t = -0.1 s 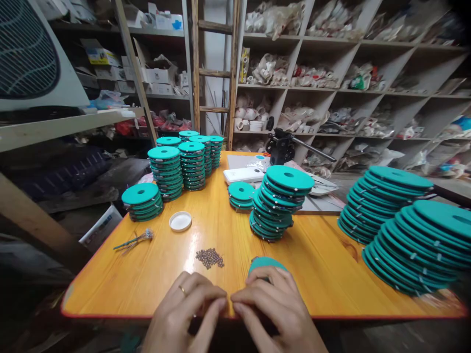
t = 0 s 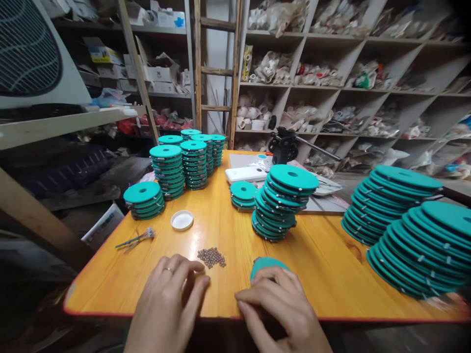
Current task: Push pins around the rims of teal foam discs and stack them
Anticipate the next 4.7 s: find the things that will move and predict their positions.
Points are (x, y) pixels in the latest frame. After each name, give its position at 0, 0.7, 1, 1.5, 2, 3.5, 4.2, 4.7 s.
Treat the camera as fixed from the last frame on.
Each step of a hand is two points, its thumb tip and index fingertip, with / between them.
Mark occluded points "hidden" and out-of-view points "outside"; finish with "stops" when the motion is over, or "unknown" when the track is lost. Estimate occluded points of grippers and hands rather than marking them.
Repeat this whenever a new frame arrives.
small metal bead pin: hidden (222, 271) (245, 283) (244, 287) (246, 291) (262, 291) stops
left hand: (208, 279)/(207, 284) (219, 274)/(218, 284) (243, 279)/(245, 288) (243, 284)/(240, 289) (244, 290)/(241, 294) (254, 291)/(258, 304) (254, 292)/(257, 305) (252, 294)/(256, 304)
right hand: (250, 296)/(244, 307) (257, 293)/(252, 307) (262, 290)/(260, 305) (264, 298)/(263, 308) (263, 299)/(262, 311) (278, 283)/(277, 298) (275, 288)/(274, 300) (275, 287)/(274, 301)

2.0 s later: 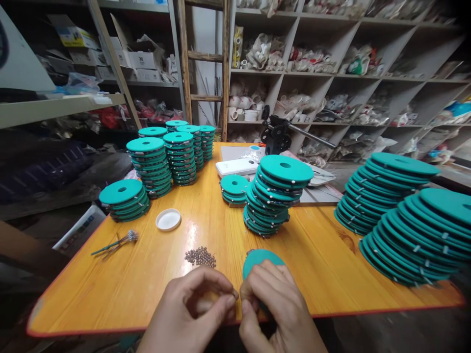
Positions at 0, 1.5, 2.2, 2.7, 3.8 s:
small metal bead pin: (236, 294) (253, 292) (252, 294) (252, 295) (255, 303)
left hand: (233, 293)/(231, 297) (245, 293)/(249, 307) (245, 295)/(247, 308) (243, 296)/(247, 307) (250, 302)/(248, 318)
right hand: (253, 303)/(252, 316) (269, 286)/(268, 302) (266, 290)/(265, 304) (266, 289)/(265, 305) (272, 300)/(259, 310)

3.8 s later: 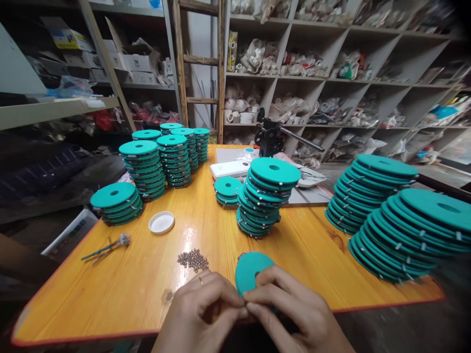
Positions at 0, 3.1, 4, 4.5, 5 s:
teal foam disc: (258, 278) (266, 310) (265, 312) (262, 308) (254, 312)
left hand: (240, 303)/(238, 318) (255, 278)/(258, 298) (250, 276)/(255, 300) (254, 298)/(256, 315) (251, 305)/(244, 297)
right hand: (261, 299)/(248, 310) (292, 301)/(273, 296) (292, 318)/(268, 292) unknown

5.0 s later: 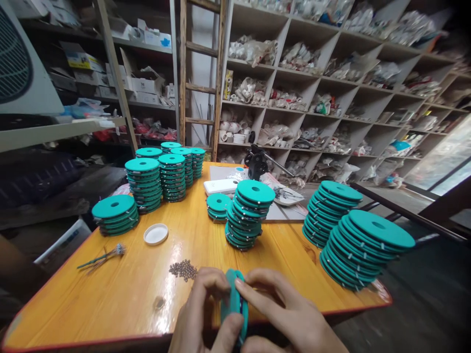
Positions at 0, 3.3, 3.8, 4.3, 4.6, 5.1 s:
teal foam disc: (235, 306) (372, 214) stops
teal foam disc: (255, 190) (265, 206) (253, 282) (239, 283) stops
left hand: (233, 302)/(228, 297) (228, 256)/(236, 255) unknown
right hand: (245, 346)/(235, 286) (263, 229)/(257, 215) (254, 303)/(242, 288) (219, 302)/(212, 309) (217, 301)/(208, 304) (223, 294)/(220, 303)

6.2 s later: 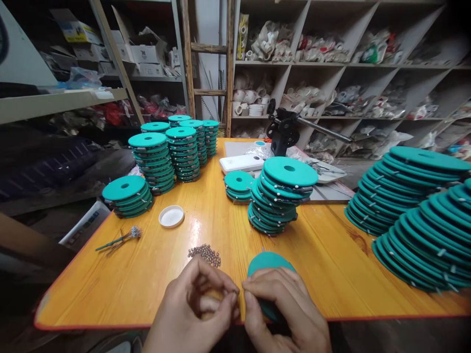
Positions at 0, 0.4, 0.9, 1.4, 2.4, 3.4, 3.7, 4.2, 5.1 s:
small metal bead pin: (238, 291) (238, 290) (239, 289) (239, 289) (231, 294) (261, 288) (258, 290) (259, 292) (256, 294)
left hand: (241, 289)/(220, 297) (239, 292)/(220, 302) (227, 296)/(233, 301) (228, 297)/(232, 303) (224, 285)/(201, 307) (257, 293)/(266, 300) (252, 290)/(260, 296) (253, 291)/(261, 300) (251, 292)/(254, 307)
right hand: (255, 290)/(248, 301) (254, 290)/(247, 305) (252, 291)/(247, 304) (252, 293)/(247, 306) (254, 300)/(244, 288) (273, 286)/(269, 297) (273, 292)/(277, 309) (275, 291)/(276, 311) (273, 293)/(260, 301)

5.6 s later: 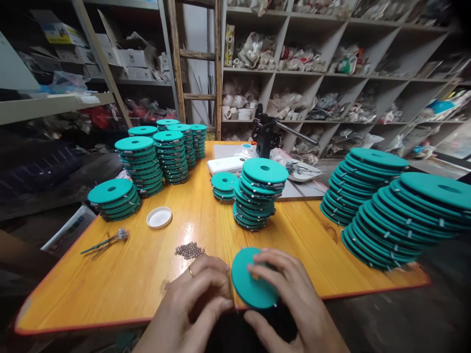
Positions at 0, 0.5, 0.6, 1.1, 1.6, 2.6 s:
teal foam disc: (255, 277) (253, 272) (249, 268) (263, 273) (266, 273) (258, 274)
left hand: (228, 295)/(234, 307) (236, 300)/(250, 310) (235, 290)/(250, 303) (256, 263)/(264, 276) (260, 259)/(269, 269) (256, 259)/(261, 272)
right hand: (259, 300)/(254, 278) (266, 298)/(274, 261) (264, 297)/(261, 265) (276, 283)/(265, 261) (293, 271)/(271, 264) (281, 299)/(261, 268)

